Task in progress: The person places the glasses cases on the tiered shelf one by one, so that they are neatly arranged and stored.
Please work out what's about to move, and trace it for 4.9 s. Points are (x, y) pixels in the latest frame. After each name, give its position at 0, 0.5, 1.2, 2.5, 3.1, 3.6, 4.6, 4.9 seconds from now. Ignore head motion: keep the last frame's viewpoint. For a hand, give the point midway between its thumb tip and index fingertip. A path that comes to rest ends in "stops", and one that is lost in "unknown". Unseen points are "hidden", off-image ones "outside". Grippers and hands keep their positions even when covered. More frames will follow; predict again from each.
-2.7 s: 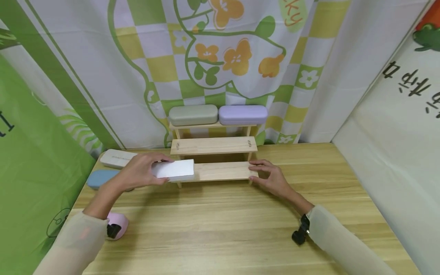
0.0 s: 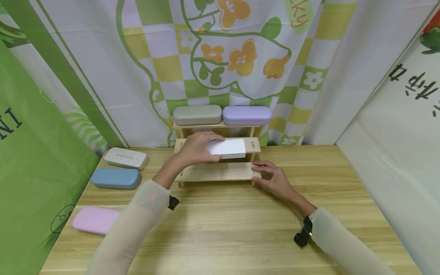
white rectangular glasses case: (223, 149) (229, 147) (237, 145) (245, 142) stops
left hand: (226, 149) (233, 146) (240, 144) (249, 141) (251, 140) (251, 141) (239, 146) (232, 151)

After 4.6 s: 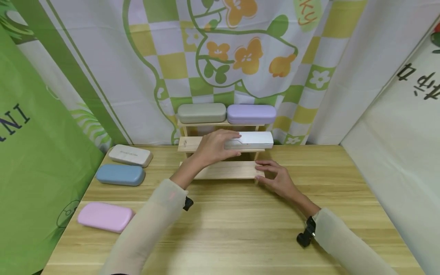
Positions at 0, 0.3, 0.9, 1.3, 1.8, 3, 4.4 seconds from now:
left hand: (243, 145) (237, 150) (221, 158) (208, 165) (187, 166) (141, 188) (120, 214)

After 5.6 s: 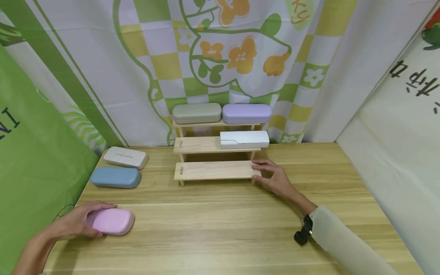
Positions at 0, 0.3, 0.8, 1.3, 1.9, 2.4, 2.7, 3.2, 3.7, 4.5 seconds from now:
pink glasses case: (105, 221) (108, 220) (111, 212) (116, 206) (126, 196) (134, 186) (139, 182) (148, 173) (158, 165) (175, 155)
left hand: (114, 220) (116, 219) (120, 212) (125, 206) (134, 196) (141, 186) (145, 181) (152, 173) (163, 165) (179, 155)

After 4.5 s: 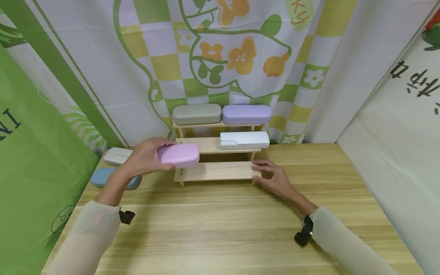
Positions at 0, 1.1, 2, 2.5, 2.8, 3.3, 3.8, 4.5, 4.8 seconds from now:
pink glasses case: (175, 156) (185, 146) (192, 143) (194, 141) stops
left hand: (179, 155) (189, 146) (197, 143) (200, 141) (201, 141) (204, 141) (203, 141) (193, 144) (186, 147)

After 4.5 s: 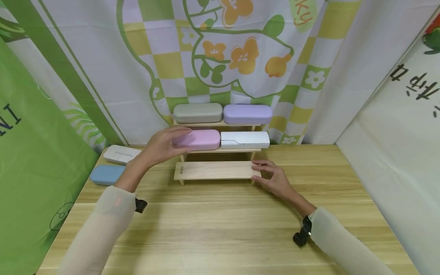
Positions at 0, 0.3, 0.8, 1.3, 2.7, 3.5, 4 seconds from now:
left hand: (194, 143) (187, 146) (169, 149) (154, 152) (128, 175) (125, 177) (124, 176)

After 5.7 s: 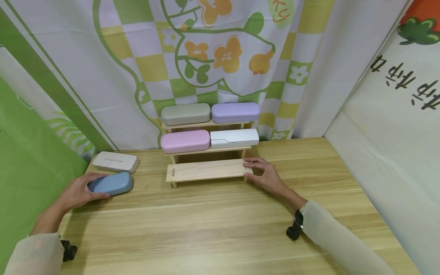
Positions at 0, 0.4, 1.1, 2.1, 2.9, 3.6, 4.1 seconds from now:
blue glasses case: (109, 184) (109, 183) (113, 181) (132, 178) (149, 176) (160, 176) (168, 176)
left hand: (114, 184) (114, 184) (119, 182) (137, 179) (152, 177) (164, 177) (172, 178)

